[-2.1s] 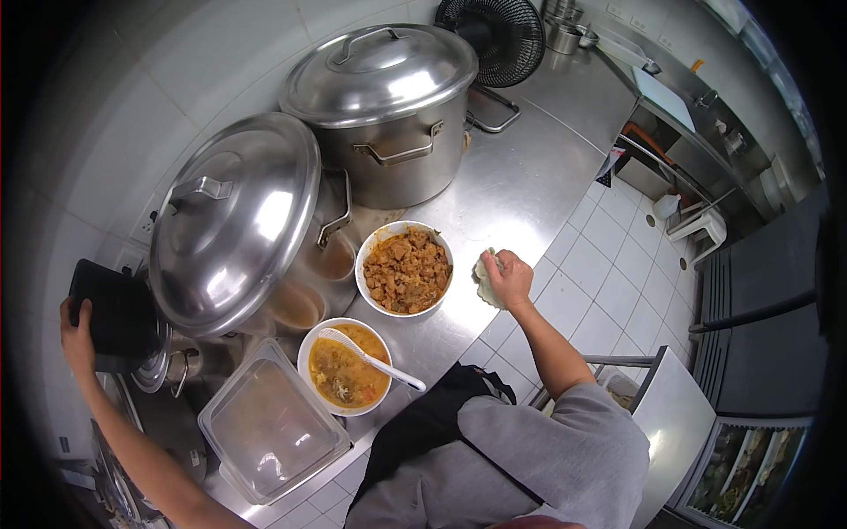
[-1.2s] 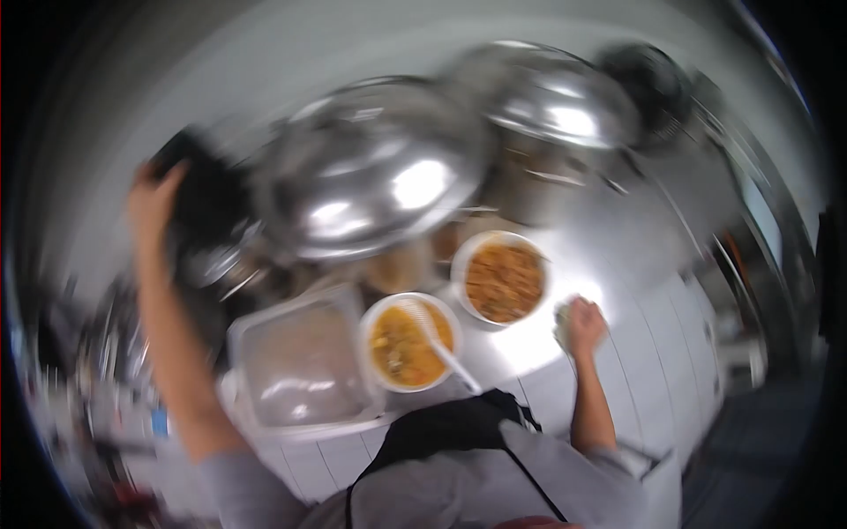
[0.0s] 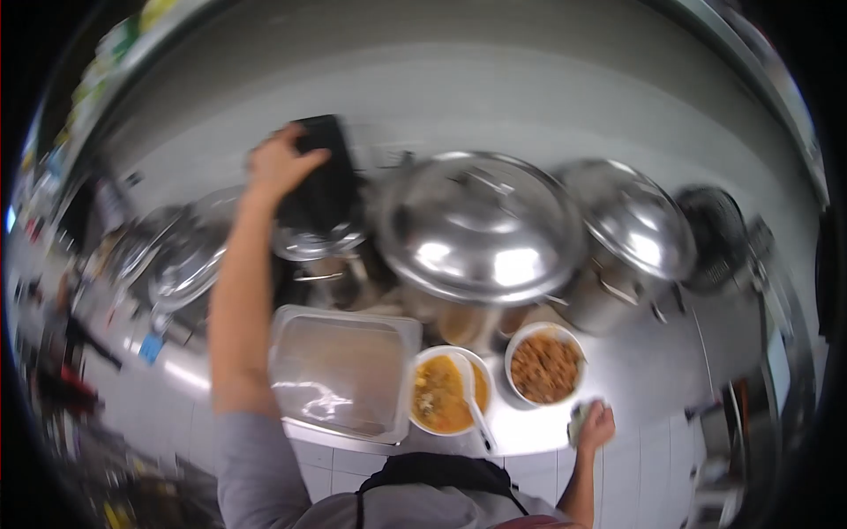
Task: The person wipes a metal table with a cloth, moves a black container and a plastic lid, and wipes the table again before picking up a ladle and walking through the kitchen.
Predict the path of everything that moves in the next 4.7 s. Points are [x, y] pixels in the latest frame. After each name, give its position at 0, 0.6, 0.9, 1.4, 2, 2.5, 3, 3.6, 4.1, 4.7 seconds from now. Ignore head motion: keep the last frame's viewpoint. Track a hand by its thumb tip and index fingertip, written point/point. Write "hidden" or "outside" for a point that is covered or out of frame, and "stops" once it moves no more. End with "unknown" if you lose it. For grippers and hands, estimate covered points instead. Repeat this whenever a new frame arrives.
pale green cleaning cloth: [577, 425] [584, 416] [586, 415] [586, 415] [586, 415] [585, 416] [582, 416] [578, 422] [593, 428] [370, 474]
left hand: [323, 154]/[301, 132] [312, 145]/[296, 128] [310, 143]/[294, 127] [310, 143]/[294, 128] [311, 143]/[293, 128] [311, 143]/[293, 127] [313, 145]/[293, 125] [322, 147]/[296, 122] [270, 276]/[270, 265] [315, 466]/[319, 465]
right hand: [599, 400]/[594, 411] [599, 401]/[596, 415] [599, 401]/[596, 417] [600, 401]/[596, 415] [599, 402]/[595, 415] [599, 401]/[596, 414] [599, 400]/[596, 413] [598, 399]/[595, 412] [607, 399]/[598, 417] [350, 458]/[349, 454]

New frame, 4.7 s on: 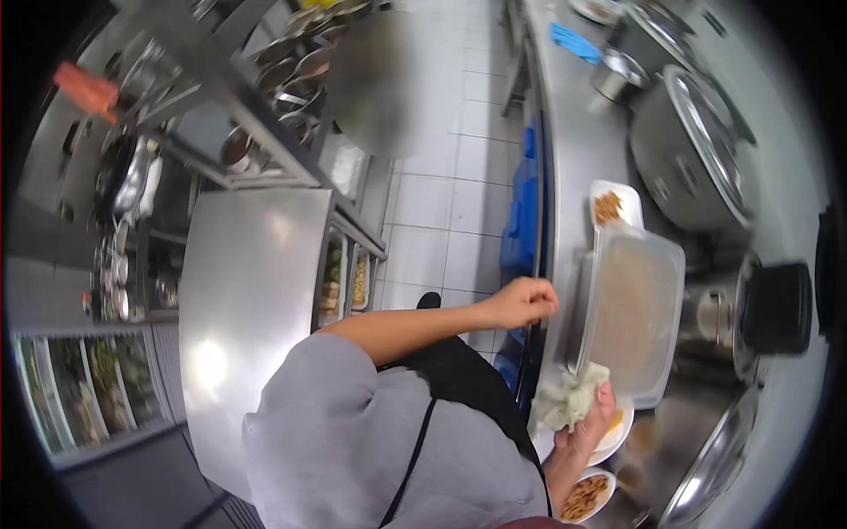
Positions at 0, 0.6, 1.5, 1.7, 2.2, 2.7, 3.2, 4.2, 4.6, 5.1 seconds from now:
pale green cleaning cloth: [569, 398] [391, 311] [266, 475] [272, 456] [220, 400] [189, 319] [288, 224] [277, 495] [277, 410] [220, 474]
left hand: [554, 307]/[553, 309] [395, 333]/[399, 321] [244, 487]/[237, 477] [253, 487]/[239, 482] [239, 474]/[225, 471] [241, 472]/[226, 470] [240, 473]/[226, 470] [247, 513]/[243, 502] outside [280, 518]/[280, 514]
right hand: [595, 384]/[590, 373] [393, 297]/[392, 296] [264, 452]/[266, 446] [278, 452]/[271, 435] [222, 418]/[205, 389] [183, 328]/[175, 307] [272, 228]/[280, 199] [281, 496]/[263, 487] [265, 414]/[266, 393] [228, 485]/[212, 472]

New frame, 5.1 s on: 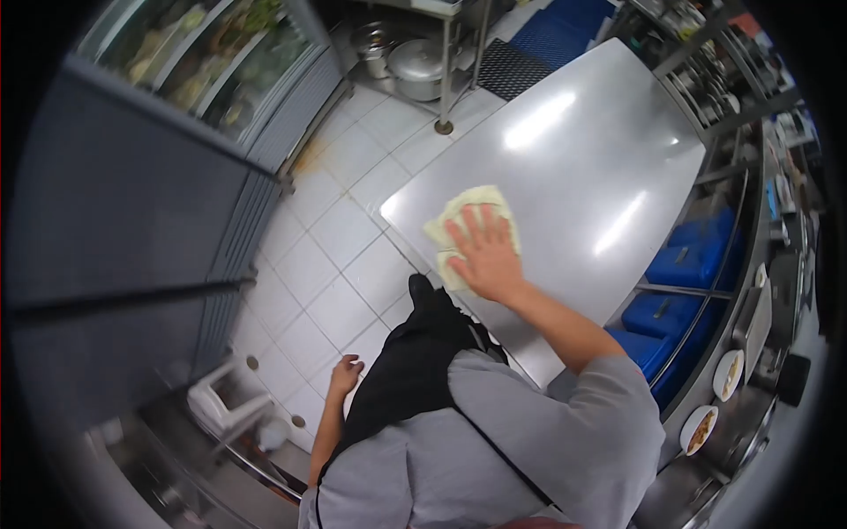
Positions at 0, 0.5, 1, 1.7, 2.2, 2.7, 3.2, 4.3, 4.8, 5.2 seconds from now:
pale green cleaning cloth: [472, 231] [560, 115] [541, 247] [666, 215] [636, 68] [564, 61] [526, 41] [545, 41] [581, 5] [592, 42]
left hand: [358, 361]/[353, 355] [276, 283]/[276, 283] [270, 159]/[272, 159] [317, 113]/[318, 112] [412, 75]/[414, 76] [419, 78]/[421, 80] [503, 26]/[516, 37] [548, 36]/[549, 43] [584, 2]/[586, 7] outside
right hand: [456, 257]/[455, 219] [544, 103]/[569, 104] [530, 228]/[565, 241] [674, 197]/[685, 220] [629, 58]/[644, 64] [555, 61]/[560, 57] [546, 37]/[531, 45] [594, 23]/[599, 27] [586, 7]/[583, 11] [594, 37]/[593, 40]

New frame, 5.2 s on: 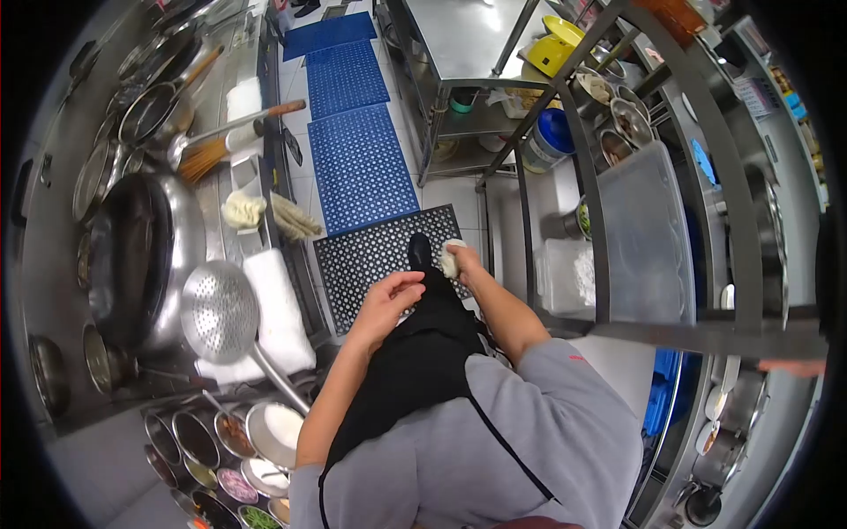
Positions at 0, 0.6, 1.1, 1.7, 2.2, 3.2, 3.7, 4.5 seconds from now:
left hand: [418, 289]/[423, 278] [367, 239]/[361, 239] [369, 211]/[368, 218] [329, 92]/[330, 97] [305, 115]/[300, 122] [323, 54]/[320, 62] [333, 62]/[335, 72] [335, 105]/[345, 108]
right hand: [446, 245]/[447, 244] [486, 127]/[497, 131] [390, 195]/[383, 202] [388, 110]/[401, 118] [397, 28]/[392, 24] outside [384, 3]/outside outside

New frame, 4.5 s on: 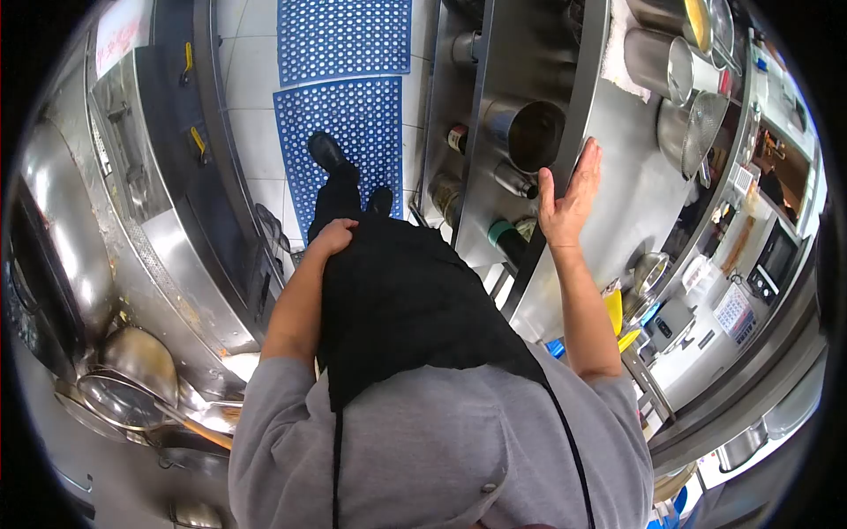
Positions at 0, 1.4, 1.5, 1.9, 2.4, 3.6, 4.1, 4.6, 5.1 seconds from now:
stainless steel drinking bottle: [515, 181] [515, 181] [515, 181] [515, 181] [515, 181] [496, 220] [496, 213] [505, 209] [502, 205]
left hand: [347, 235]/[358, 223] [347, 227]/[337, 227] [356, 228]/[346, 229] [377, 251]/[375, 248] [376, 229]/[369, 221] [489, 227]/[504, 208] [488, 220]/[504, 199] [510, 180]/[495, 144] [490, 193]/[502, 168]

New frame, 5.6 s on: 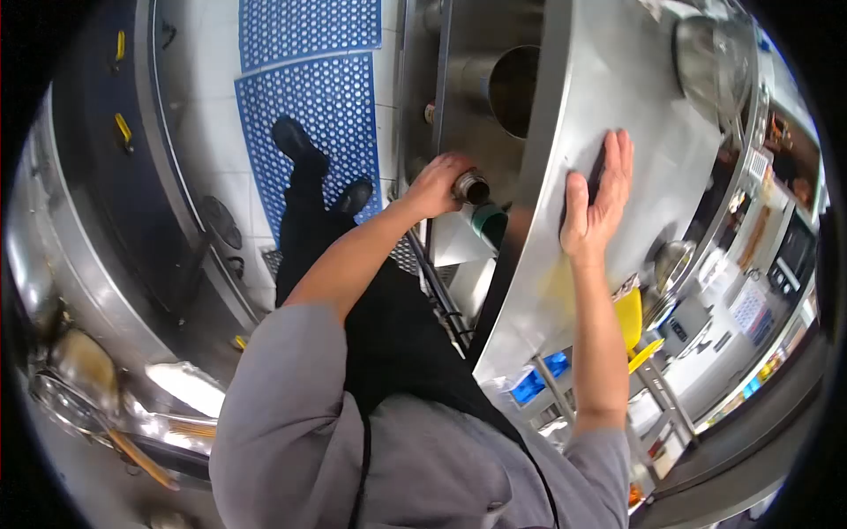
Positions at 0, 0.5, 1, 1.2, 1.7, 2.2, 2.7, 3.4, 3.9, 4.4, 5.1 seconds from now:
stainless steel drinking bottle: [464, 186] outside hidden hidden hidden hidden hidden hidden hidden outside hidden
left hand: [460, 200]/[476, 164] [474, 419]/[530, 446] outside unknown
right hand: [575, 173]/[613, 137] [583, 180]/[624, 147] [587, 240]/[613, 218] [586, 240]/[611, 220] unknown

